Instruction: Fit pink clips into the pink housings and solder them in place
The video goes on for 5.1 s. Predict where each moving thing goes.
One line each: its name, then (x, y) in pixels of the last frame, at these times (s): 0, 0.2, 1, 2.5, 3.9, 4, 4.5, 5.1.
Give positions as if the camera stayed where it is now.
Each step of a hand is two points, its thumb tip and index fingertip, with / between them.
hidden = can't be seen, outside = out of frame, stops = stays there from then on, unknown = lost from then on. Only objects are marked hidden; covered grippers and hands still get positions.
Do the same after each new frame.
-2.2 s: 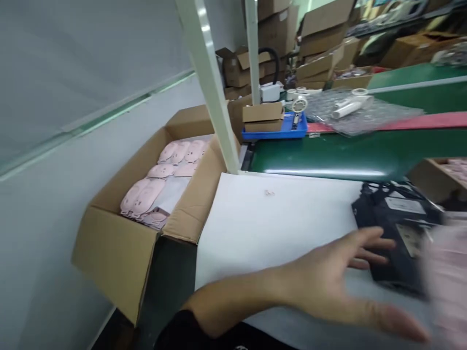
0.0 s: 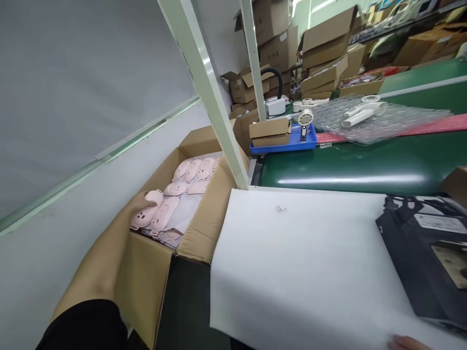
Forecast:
pink oval housing: (147, 210) (143, 210) (308, 297) (271, 259) (276, 260) (277, 260) (271, 259) (271, 260)
left hand: (157, 194)/(155, 195) (155, 200)/(153, 204) unknown

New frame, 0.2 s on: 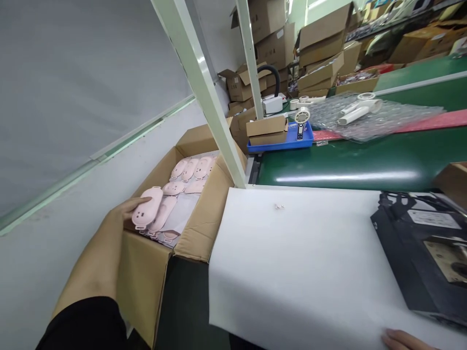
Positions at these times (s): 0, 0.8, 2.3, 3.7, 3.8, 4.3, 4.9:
pink oval housing: (147, 208) (312, 296) (274, 257) (280, 259) (280, 259) (274, 258) (274, 258)

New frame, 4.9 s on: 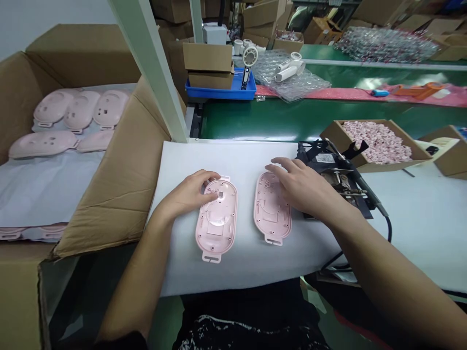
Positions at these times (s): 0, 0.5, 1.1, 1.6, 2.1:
pink oval housing: (217, 218) (217, 218) (215, 221) (216, 211) (218, 207)
left hand: (217, 194)/(222, 180) (220, 196)/(229, 173) (218, 196)/(229, 183) (221, 191)/(222, 182) (223, 188)/(227, 179)
right hand: (287, 182)/(268, 167) (245, 197)/(227, 193) (232, 193)/(224, 196) (276, 176)/(267, 165) (273, 179)/(267, 171)

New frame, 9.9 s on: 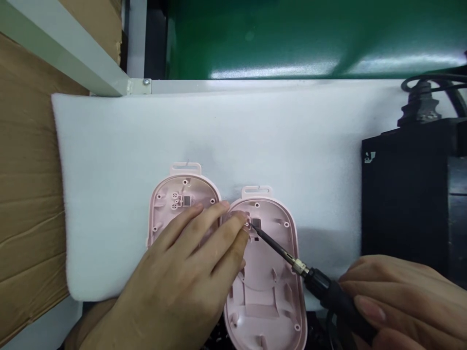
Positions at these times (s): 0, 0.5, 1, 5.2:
pink oval housing: (264, 277) (265, 276) (271, 295) hidden
left hand: (233, 256)/(252, 230) (234, 255)/(252, 230) (242, 258)/(256, 236) outside

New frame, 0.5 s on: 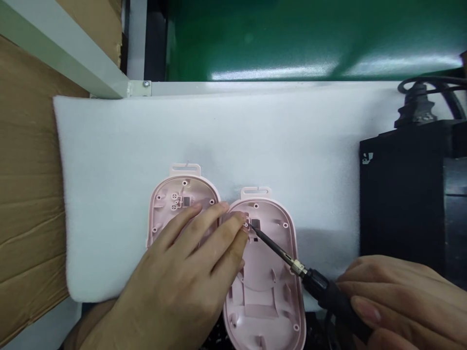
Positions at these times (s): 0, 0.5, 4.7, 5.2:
pink oval housing: (263, 277) (269, 296) hidden hidden
left hand: (233, 256)/(251, 231) (241, 259)/(255, 236) outside unknown

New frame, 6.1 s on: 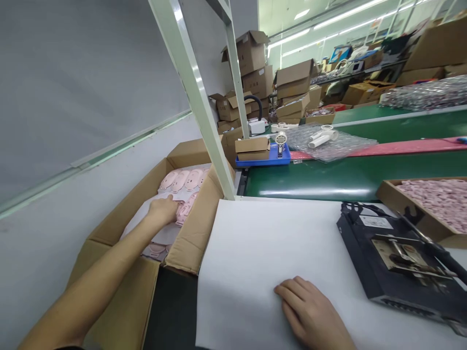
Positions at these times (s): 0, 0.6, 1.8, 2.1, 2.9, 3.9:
pink oval housing: hidden (166, 227) (251, 253) (260, 251) stops
pink oval housing: hidden hidden hidden (315, 259) (302, 241) (302, 241)
left hand: (174, 216)/(174, 210) (181, 213)/(170, 215) (245, 251)/(259, 248) (285, 266)/(283, 277) (252, 246)/(256, 255) (253, 248)/(259, 257)

